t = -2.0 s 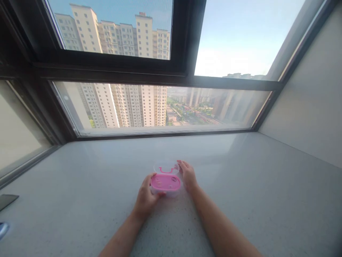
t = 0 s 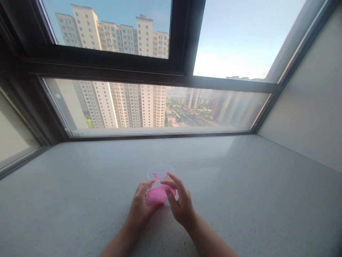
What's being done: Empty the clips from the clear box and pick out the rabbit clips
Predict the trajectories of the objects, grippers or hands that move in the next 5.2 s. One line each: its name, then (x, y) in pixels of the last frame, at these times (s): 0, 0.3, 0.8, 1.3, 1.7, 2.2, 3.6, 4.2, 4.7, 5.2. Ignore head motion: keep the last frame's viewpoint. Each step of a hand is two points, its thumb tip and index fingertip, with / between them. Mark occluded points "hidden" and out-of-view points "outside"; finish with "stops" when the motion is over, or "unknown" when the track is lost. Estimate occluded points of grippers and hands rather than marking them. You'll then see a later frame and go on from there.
clear plastic box with pink handle: (160, 191) (160, 191) (160, 192) (158, 191) (157, 182) (154, 179) (137, 165) (156, 169) (162, 181) (162, 175)
pink oval tray: (160, 193) (160, 194) (160, 186) (172, 178) (178, 179) (151, 206) stops
left hand: (163, 200)/(156, 181) (162, 200)/(157, 181) (163, 200)/(155, 178) (160, 197)/(152, 174) (156, 193)/(155, 188) (153, 189)/(144, 178) (147, 198)/(152, 190) (146, 198)/(154, 198) (138, 197)/(145, 181) (147, 199)/(150, 175)
right hand: (169, 190)/(168, 175) (168, 191)/(162, 190) (174, 188)/(167, 184) (180, 176)/(183, 170) (185, 175)/(185, 171) (164, 193)/(161, 177) (142, 173)/(141, 153) (166, 182)/(166, 161) (174, 193)/(174, 167) (166, 183)/(167, 167)

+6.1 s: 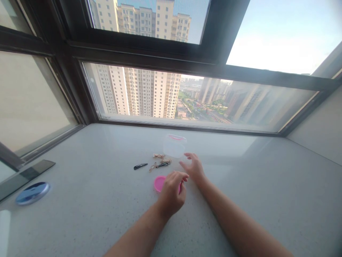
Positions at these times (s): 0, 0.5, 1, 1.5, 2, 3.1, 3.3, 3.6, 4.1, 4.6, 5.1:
pink oval tray: (165, 185) (156, 182) (149, 179) stops
black snap hair clip: (164, 164) (164, 164) (164, 164) (158, 165) stops
left hand: (182, 186)/(190, 181) (190, 195)/(199, 189) (187, 190)/(195, 186) (187, 190)/(194, 187) (185, 188)/(192, 187) (176, 181)/(182, 185) (181, 176)/(179, 186) (182, 177)/(178, 186) (183, 178)/(177, 187) stops

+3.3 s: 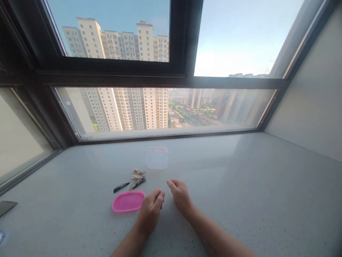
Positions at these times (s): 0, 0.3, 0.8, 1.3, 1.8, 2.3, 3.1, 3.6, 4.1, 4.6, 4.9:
left hand: (163, 192)/(162, 204) (165, 192)/(161, 204) (165, 193)/(160, 205) (167, 195)/(160, 205) (167, 195)/(160, 205) (167, 196)/(161, 207) (167, 195)/(162, 207) (168, 195)/(163, 208) (168, 196)/(163, 208) (168, 199)/(168, 198) (171, 204)/(170, 210)
right hand: (169, 181)/(175, 191) (165, 183)/(172, 194) (172, 177)/(180, 185) (176, 174)/(184, 182) (184, 182)/(190, 195) (183, 186)/(191, 200) (176, 187)/(186, 198) (174, 186)/(184, 197) (177, 182)/(184, 194) (181, 178)/(188, 189) (181, 178)/(186, 188)

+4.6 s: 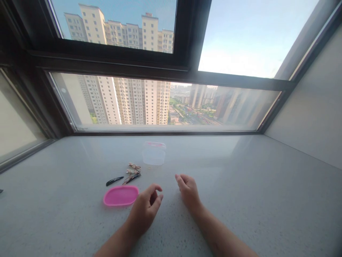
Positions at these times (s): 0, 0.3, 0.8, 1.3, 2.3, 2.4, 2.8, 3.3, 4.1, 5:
clear plastic box with pink handle: (154, 153) (154, 153) (154, 153) (154, 153) (166, 159) (169, 162) (170, 164) stops
left hand: (162, 195)/(163, 195) (165, 201)/(164, 207) (168, 206)/(165, 215) (168, 208)/(166, 215) (168, 207)/(166, 215) (168, 206)/(165, 215) (166, 205)/(165, 211) (166, 201)/(162, 208) (121, 178)/(124, 169) (130, 183)/(133, 176)
right hand: (177, 175)/(183, 186) (177, 175)/(181, 186) (175, 176)/(180, 186) (171, 170)/(170, 167) (174, 168)/(174, 165) (177, 170)/(177, 168) (182, 173)/(179, 170) (182, 181)/(182, 175) (179, 181)/(178, 185) (179, 181)/(179, 186)

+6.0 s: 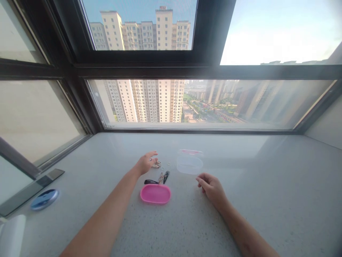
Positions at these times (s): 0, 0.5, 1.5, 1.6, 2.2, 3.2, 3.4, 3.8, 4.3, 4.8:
pink oval tray: (156, 194) (154, 202) (153, 211) (151, 208) stops
black snap hair clip: (166, 177) (167, 185) (172, 198) stops
gold wire rabbit clip: hidden hidden hidden hidden hidden hidden hidden hidden (163, 191) (173, 182)
left hand: (157, 160)/(159, 156) (168, 179)/(172, 171) (166, 178)/(172, 177) (163, 175)/(169, 175) (163, 176)/(167, 174) (162, 177)/(166, 177) (162, 180)/(164, 182) (157, 196)/(160, 191) (158, 193)/(158, 194) (173, 184)/(173, 185)
right hand: (198, 179)/(197, 183) (198, 179)/(197, 183) (198, 179)/(197, 182) (198, 179)/(197, 183) (191, 189)/(185, 178) (186, 190)/(181, 188) (179, 191)/(174, 190) (173, 194)/(167, 190) (178, 188)/(175, 188) (177, 181)/(172, 181)

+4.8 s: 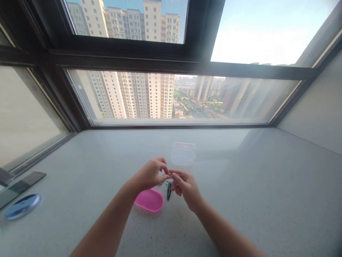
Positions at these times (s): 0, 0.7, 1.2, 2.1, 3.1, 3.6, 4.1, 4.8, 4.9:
gold wire rabbit clip: (169, 175) (182, 172) (180, 173) (183, 170) (184, 168) stops
gold wire rabbit clip: (161, 179) (161, 178) (161, 177) (162, 174) (166, 163) stops
left hand: (169, 177)/(169, 178) (159, 179)/(157, 180) (160, 178)/(158, 179) (159, 174)/(159, 176) (170, 171)/(169, 168) (168, 170)/(168, 163) (168, 169)/(168, 167) stops
right hand: (173, 174)/(168, 175) (179, 175)/(179, 171) (176, 175)/(174, 166) (184, 172)/(178, 173) (181, 176)/(177, 172) (183, 173)/(180, 170) stops

